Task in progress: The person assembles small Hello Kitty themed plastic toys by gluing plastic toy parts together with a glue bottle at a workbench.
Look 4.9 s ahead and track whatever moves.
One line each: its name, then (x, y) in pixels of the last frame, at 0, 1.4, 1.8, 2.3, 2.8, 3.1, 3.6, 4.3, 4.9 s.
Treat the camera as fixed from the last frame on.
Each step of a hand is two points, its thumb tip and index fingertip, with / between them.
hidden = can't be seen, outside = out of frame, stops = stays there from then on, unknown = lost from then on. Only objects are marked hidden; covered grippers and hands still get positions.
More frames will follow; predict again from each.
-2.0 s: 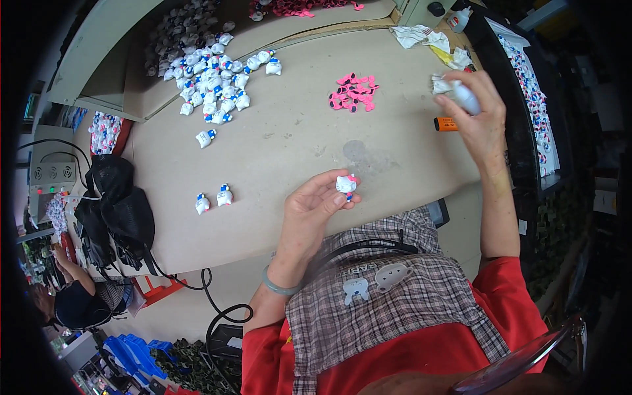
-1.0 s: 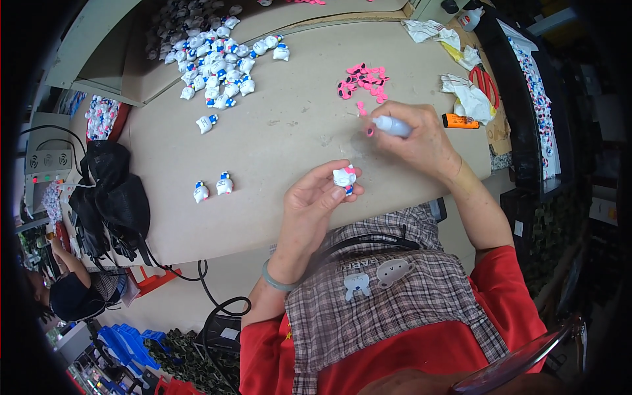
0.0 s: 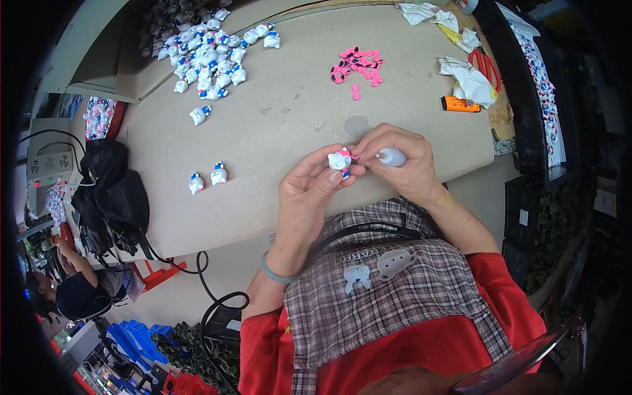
translucent glue bottle: (391, 157) (389, 143) (379, 147) (381, 157) (386, 169) (386, 171) (385, 170) (370, 153) (357, 137)
white and blue kitty figurine with pink bow: (341, 162) (334, 155) (341, 157) (342, 158) (342, 158) (346, 162) (345, 167) (333, 159) (250, 164)
pink toy sunglasses: (354, 156) (352, 159) (345, 164) (346, 163) (347, 168) (351, 169) (345, 175) hidden hidden
left hand: (338, 171)/(341, 146) (334, 165)/(328, 138) (341, 170)/(337, 145) (345, 171)/(338, 145) (346, 173)/(339, 146) (350, 177)/(344, 149) (348, 177)/(345, 154) (327, 164)/(333, 145) (249, 168)/(252, 149)
right hand: (362, 163)/(363, 153) (364, 155)/(363, 156) (356, 160)/(356, 160) (355, 160)/(357, 155) (355, 171)/(363, 160) (360, 170)/(365, 161) (354, 175)/(363, 168) (343, 161)/(355, 158) (335, 151)/(343, 144)

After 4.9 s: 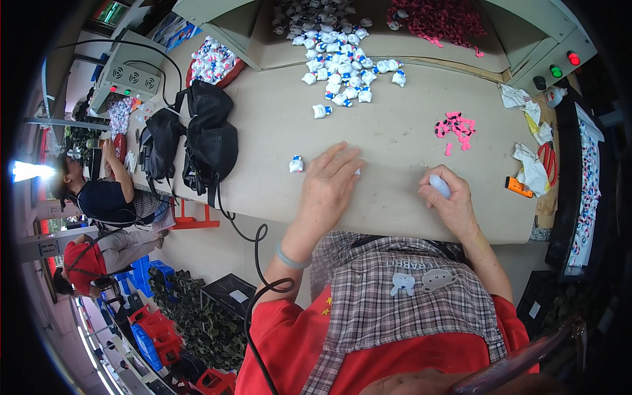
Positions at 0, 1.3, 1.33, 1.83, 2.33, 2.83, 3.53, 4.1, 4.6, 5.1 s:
translucent glue bottle: (438, 185) (472, 175) (473, 177) (475, 186) (471, 187) (464, 188) (464, 187) (458, 186) (466, 186) (466, 186)
white and blue kitty figurine: (322, 112) (410, 175) stops
left hand: (350, 173)/(359, 160) (409, 183)/(412, 160) (410, 183)/(412, 160) (409, 188)/(415, 162) (410, 188)/(411, 158) (409, 186)/(409, 157) (407, 186)/(408, 158) stops
right hand: (419, 188)/(425, 185) (471, 173)/(478, 151) (472, 174)/(478, 152) (476, 189)/(483, 162) (467, 191)/(479, 165) (456, 192)/(471, 169) (455, 191)/(472, 168) (451, 189)/(467, 166) (461, 188)/(473, 166) (462, 187)/(473, 166)

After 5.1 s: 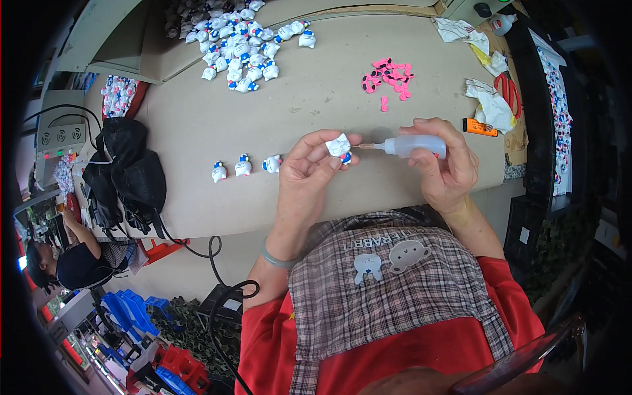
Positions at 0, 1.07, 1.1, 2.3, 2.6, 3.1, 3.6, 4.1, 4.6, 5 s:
translucent glue bottle: (414, 146) (440, 102) (438, 102) (394, 144) (392, 145) (391, 149) (395, 142) (371, 117) (367, 111) (367, 111)
white and blue kitty figurine: (340, 148) (336, 149) (336, 149) (351, 152) (355, 155) (355, 158) (347, 154) (290, 167) (245, 160) (264, 159)
white and blue kitty figurine: (218, 172) (218, 172) (218, 172) (218, 172) (218, 172) (218, 172) (218, 172) (218, 172) (242, 168) (256, 175)
white and blue kitty figurine: (243, 166) (243, 166) (243, 166) (243, 166) (243, 166) (243, 166) (243, 166) (243, 166) (258, 169) (273, 174)
pink toy sunglasses: (384, 104) (384, 104) (384, 104) (357, 161) (358, 160) (357, 165) (348, 160) hidden hidden hidden
left hand: (338, 158)/(339, 131) (335, 157)/(335, 133) (334, 157)/(335, 134) (349, 165)/(350, 137) (354, 167)/(354, 139) (356, 168)/(355, 145) (343, 161)/(346, 139) (290, 171)/(283, 150) (243, 165)/(244, 144) (236, 170)/(243, 135)
right hand: (408, 149)/(417, 120) (431, 108)/(435, 90) (428, 108)/(432, 91) (369, 158)/(371, 153) (369, 159)/(371, 155) (365, 162)/(375, 158) (369, 151)/(373, 143) (362, 125)/(352, 104) (392, 139)/(395, 110) (309, 177)/(295, 145)

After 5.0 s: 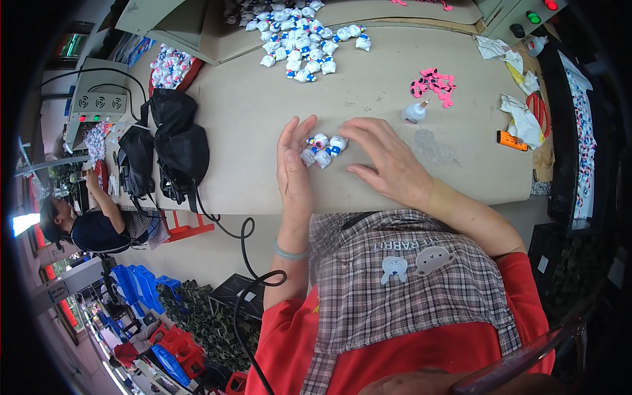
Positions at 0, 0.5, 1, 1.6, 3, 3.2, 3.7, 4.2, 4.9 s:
translucent glue bottle: (415, 113) (415, 113) (415, 113) (415, 113) (415, 113) (415, 113) (415, 113) (410, 120) (465, 153)
white and blue kitty figurine with pink bow: (338, 145) (341, 141) (346, 148) (479, 231) hidden hidden hidden hidden hidden
white and blue kitty figurine: (319, 141) (311, 134) (311, 134) (321, 132) (477, 227) hidden hidden hidden hidden
white and blue kitty figurine: (308, 156) (298, 155) (322, 170) hidden hidden hidden hidden hidden hidden
white and blue kitty figurine: (329, 66) (329, 66) (329, 66) (329, 66) (329, 66) (329, 66) (329, 66) (339, 71) (395, 160)
pink toy sunglasses: hidden (309, 137) (309, 137) (326, 133) hidden hidden hidden hidden hidden
left hand: (290, 148)/(298, 119) (312, 168)/(319, 144) (338, 172)/(331, 152) (319, 141)/(320, 120) (452, 218)/(469, 202) (407, 177)/(417, 160) (287, 95)/(289, 80) (335, 82)/(341, 66) (392, 164)/(398, 141)
right hand: (355, 167)/(347, 134) (347, 146)/(344, 132) (358, 131)/(338, 136) (475, 218)/(458, 225) (479, 215)/(464, 213) (564, 192)/(560, 183) (466, 141)/(470, 111) (404, 128)/(407, 104) (452, 161)/(452, 128)

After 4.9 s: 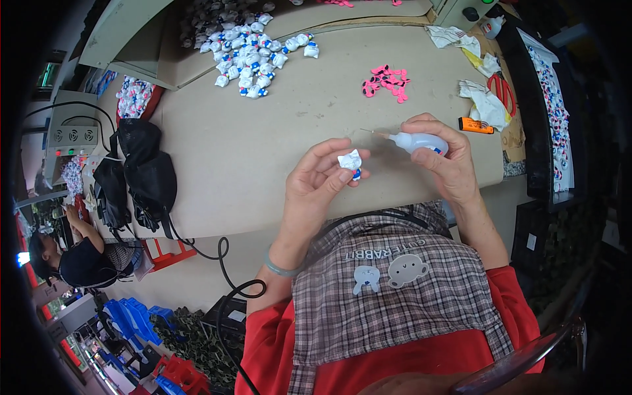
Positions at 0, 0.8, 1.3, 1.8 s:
translucent glue bottle: (421, 144) (425, 162) (419, 166) (416, 168)
left hand: (347, 168)/(352, 143) (355, 178)/(350, 151) stops
right hand: (409, 155)/(405, 121) (419, 167)/(429, 126) (412, 172)/(423, 133) (409, 174)/(421, 136)

